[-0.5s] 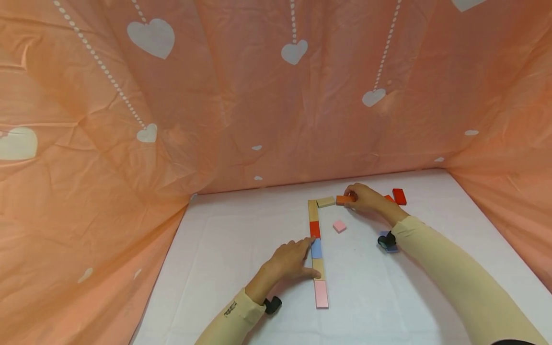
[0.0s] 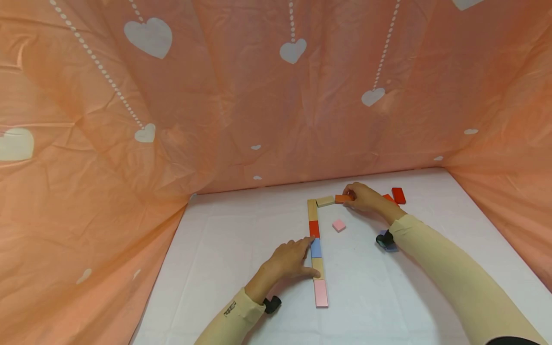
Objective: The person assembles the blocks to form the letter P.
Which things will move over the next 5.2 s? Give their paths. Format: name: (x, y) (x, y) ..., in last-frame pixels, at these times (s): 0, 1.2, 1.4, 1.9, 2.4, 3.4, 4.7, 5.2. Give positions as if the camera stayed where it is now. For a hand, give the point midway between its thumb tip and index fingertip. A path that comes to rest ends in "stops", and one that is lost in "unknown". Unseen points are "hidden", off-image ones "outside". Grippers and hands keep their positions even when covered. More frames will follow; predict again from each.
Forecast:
light blue rectangular block: (388, 243) (388, 243) (388, 243) (388, 243) (388, 243) (387, 241) (367, 218) (363, 213)
right hand: (341, 202) (343, 200) (347, 200) (360, 210) (375, 227) (384, 244) (364, 220) (361, 215)

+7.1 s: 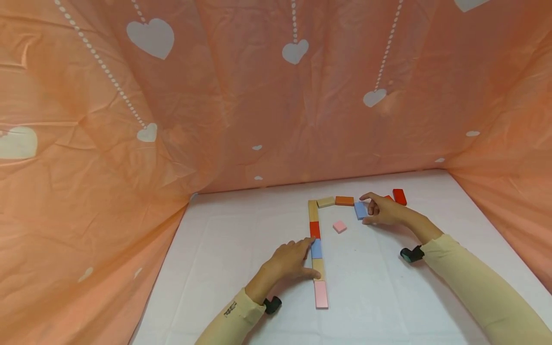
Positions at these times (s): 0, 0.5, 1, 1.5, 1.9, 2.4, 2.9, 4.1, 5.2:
small pink square block: (339, 226) (339, 226) (339, 226) (340, 226) (340, 225) (335, 230) (330, 233) (326, 234) (326, 235)
right hand: (359, 212) (358, 220) (344, 228) (338, 230) (337, 230) (333, 233) (329, 237) (324, 237) (363, 212)

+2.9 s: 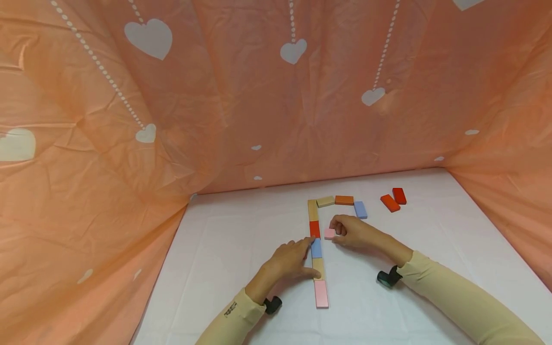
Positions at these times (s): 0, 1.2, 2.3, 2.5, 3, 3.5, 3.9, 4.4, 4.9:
orange-red rectangular block: (390, 203) (390, 203) (390, 203) (390, 203) (390, 201) (388, 204) (387, 207) (384, 204) (366, 215)
right hand: (329, 237) (324, 236) (363, 211) (377, 206) (388, 206) (388, 208) (387, 211) (381, 207) (363, 218)

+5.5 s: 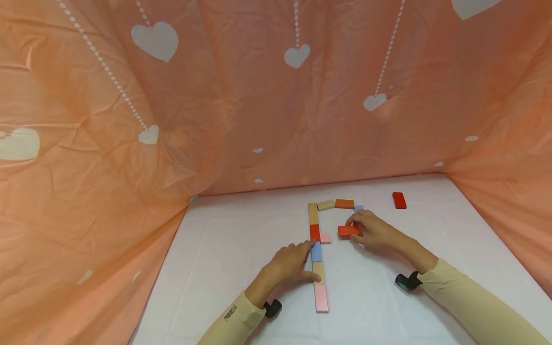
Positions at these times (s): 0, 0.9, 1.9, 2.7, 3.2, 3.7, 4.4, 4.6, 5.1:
right hand: (347, 235) (338, 240) (338, 239) (337, 240) (339, 234) (365, 209) (391, 200) stops

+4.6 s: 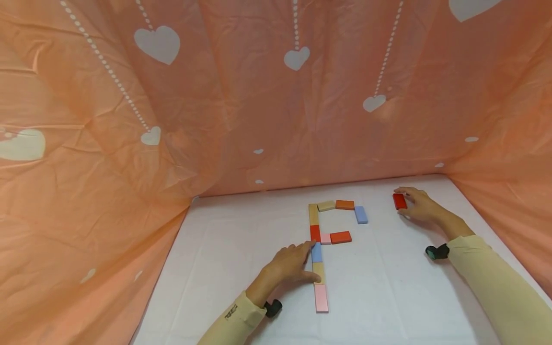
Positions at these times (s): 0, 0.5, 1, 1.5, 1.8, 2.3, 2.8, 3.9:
dark red rectangular block: (399, 201) (400, 202) (401, 205) (403, 207) (401, 209) (388, 214) (374, 222) (361, 232)
right hand: (394, 202) (394, 203) (394, 209) (399, 208) (398, 211) (384, 217) (369, 225) (357, 234)

